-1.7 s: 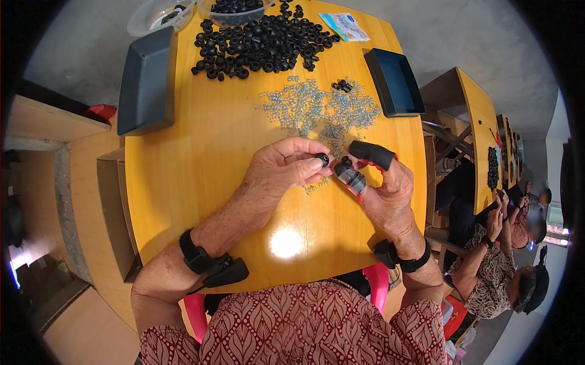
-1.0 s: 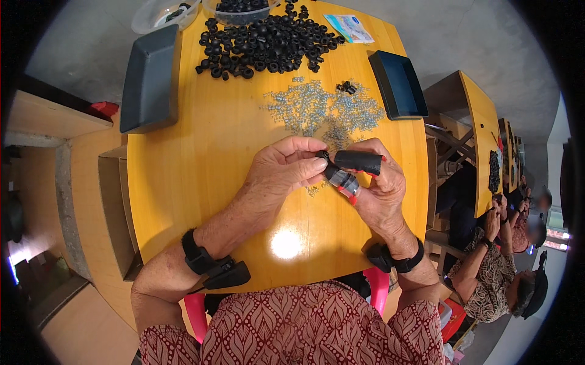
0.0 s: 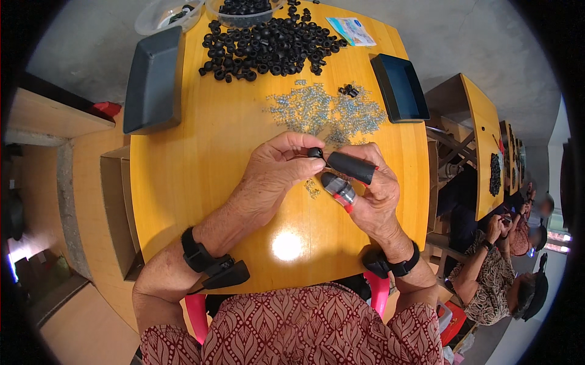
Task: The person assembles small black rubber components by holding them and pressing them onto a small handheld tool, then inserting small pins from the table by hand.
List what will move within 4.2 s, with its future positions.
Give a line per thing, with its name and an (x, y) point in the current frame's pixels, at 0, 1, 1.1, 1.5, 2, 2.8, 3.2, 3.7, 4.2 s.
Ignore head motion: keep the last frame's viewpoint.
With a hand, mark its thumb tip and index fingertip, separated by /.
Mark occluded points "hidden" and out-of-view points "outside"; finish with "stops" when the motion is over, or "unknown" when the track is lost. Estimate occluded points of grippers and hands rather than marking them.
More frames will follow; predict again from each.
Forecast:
black rubber cap: (315, 153) (327, 163) (328, 164) (330, 168) (331, 170) (328, 172) (329, 175) (331, 172) (331, 170)
left hand: (317, 165)/(319, 145) (325, 172)/(330, 156) (325, 173)/(332, 158) (325, 173)/(333, 160) (327, 175)/(334, 163) (328, 179)/(335, 168) (329, 181)/(336, 176) (327, 176)/(335, 168) (326, 176)/(333, 163)
right hand: (326, 183)/(330, 162) (345, 178)/(346, 160) (347, 177)/(348, 161) (347, 181)/(349, 163) (349, 183)/(349, 166) (355, 194)/(354, 180) (353, 190)/(355, 180) (345, 186)/(343, 165) (352, 183)/(353, 164)

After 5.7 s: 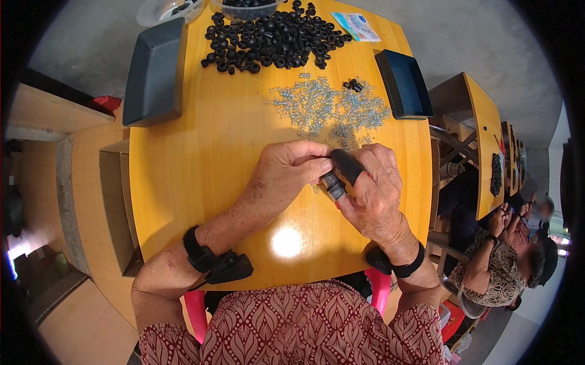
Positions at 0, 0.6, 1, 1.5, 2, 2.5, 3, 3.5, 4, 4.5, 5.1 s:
black rubber cap: (328, 158) (334, 158) (335, 159) (337, 159) (335, 157) (337, 158) (335, 162) (333, 161) (337, 167) (334, 165) (341, 166)
left hand: (326, 163)/(331, 156) (330, 158)/(333, 154) (329, 164)/(334, 158) (330, 165)/(334, 159) (330, 163)/(334, 157) (329, 159)/(334, 155) (327, 160)/(332, 156) (329, 169)/(334, 164) (329, 167)/(334, 164) (331, 171)/(333, 169) (337, 166)/(343, 165)
right hand: (336, 182)/(342, 163) (336, 175)/(347, 155) (341, 176)/(355, 162) (341, 178)/(353, 167) (337, 180)/(348, 158) stops

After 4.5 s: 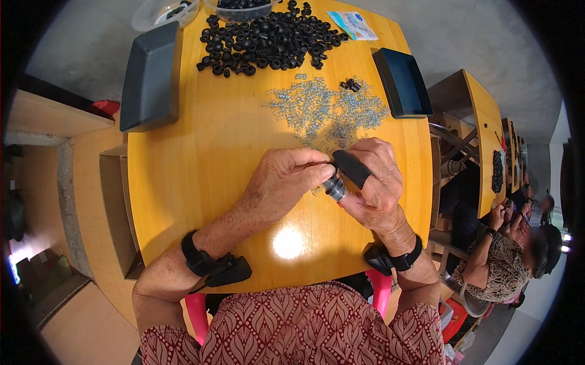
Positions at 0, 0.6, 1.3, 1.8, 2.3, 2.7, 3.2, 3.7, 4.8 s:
right hand: (332, 181)/(340, 159) (333, 178)/(345, 159) (333, 177)/(343, 155) (334, 186)/(343, 164) (342, 190)/(346, 164) (350, 193)/(350, 172) (340, 192)/(347, 173) (339, 196)/(350, 181) (333, 185)/(342, 165)

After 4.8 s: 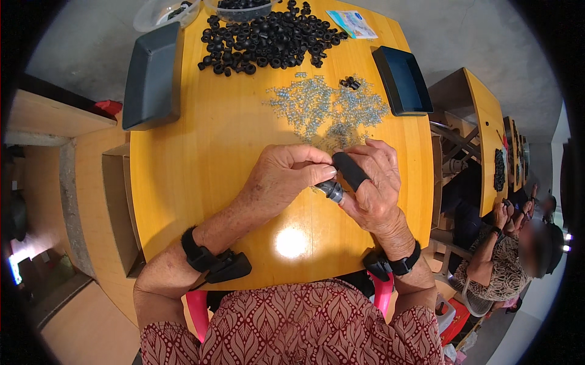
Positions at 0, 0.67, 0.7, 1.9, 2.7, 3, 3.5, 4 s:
left hand: (328, 173)/(332, 170) (330, 174)/(334, 168) (329, 174)/(333, 169) (312, 146)/(338, 136) (241, 139)/(250, 123) (99, 172)/(97, 160) (114, 176)/(114, 159) (299, 144)/(310, 139)
right hand: (333, 182)/(342, 162) (333, 185)/(344, 164) (332, 185)/(343, 165) (302, 197)/(313, 184) (343, 170)/(347, 150) (379, 141)/(381, 126) (383, 96)/(378, 75) (296, 63)/(296, 46)

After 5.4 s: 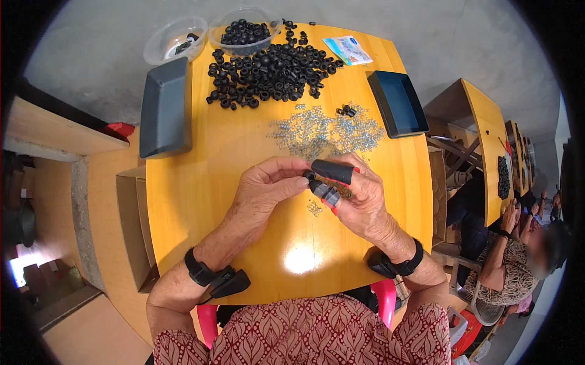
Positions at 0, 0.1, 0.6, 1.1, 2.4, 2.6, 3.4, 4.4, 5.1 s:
black rubber cap: (309, 175) (309, 176) (312, 179) (315, 180) (315, 181) (315, 180) (301, 166) hidden (309, 177)
left hand: (304, 182)/(306, 167) (303, 180)/(304, 166) (309, 187)/(307, 171) (309, 188)/(308, 172) (310, 188)/(312, 169) (310, 189)/(311, 174) (296, 169)/(301, 159) unknown
right hand: (319, 190)/(317, 170) (318, 190)/(316, 172) (318, 196)/(318, 174) (320, 196)/(322, 176) (325, 195)/(323, 179) (324, 196)/(324, 180) (385, 173)/(378, 150) (373, 173)/(374, 159) (366, 190)/(371, 177)

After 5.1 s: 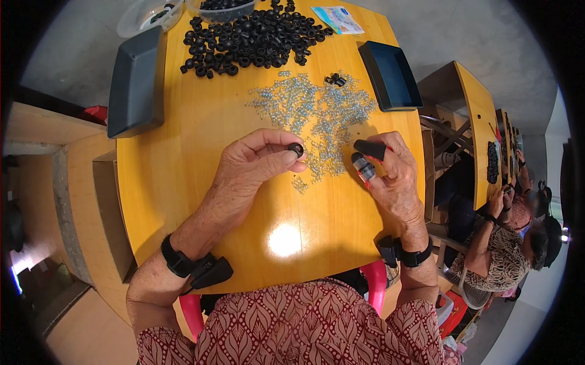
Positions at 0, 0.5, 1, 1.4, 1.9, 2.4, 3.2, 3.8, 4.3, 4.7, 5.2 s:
black rubber cap: (295, 151) (292, 146) (298, 151) (303, 154) (296, 155) (299, 153) (308, 161) (303, 158) (302, 156) stops
right hand: (357, 166)/(362, 152) (371, 160)/(372, 148) (357, 154)/(360, 143) (348, 174)/(351, 159) (319, 179)/(321, 162) (318, 179)/(321, 163) (321, 178)/(324, 161) (329, 189)/(328, 174) (365, 91)/(367, 78) (346, 80)/(348, 67) (368, 103)/(365, 90)

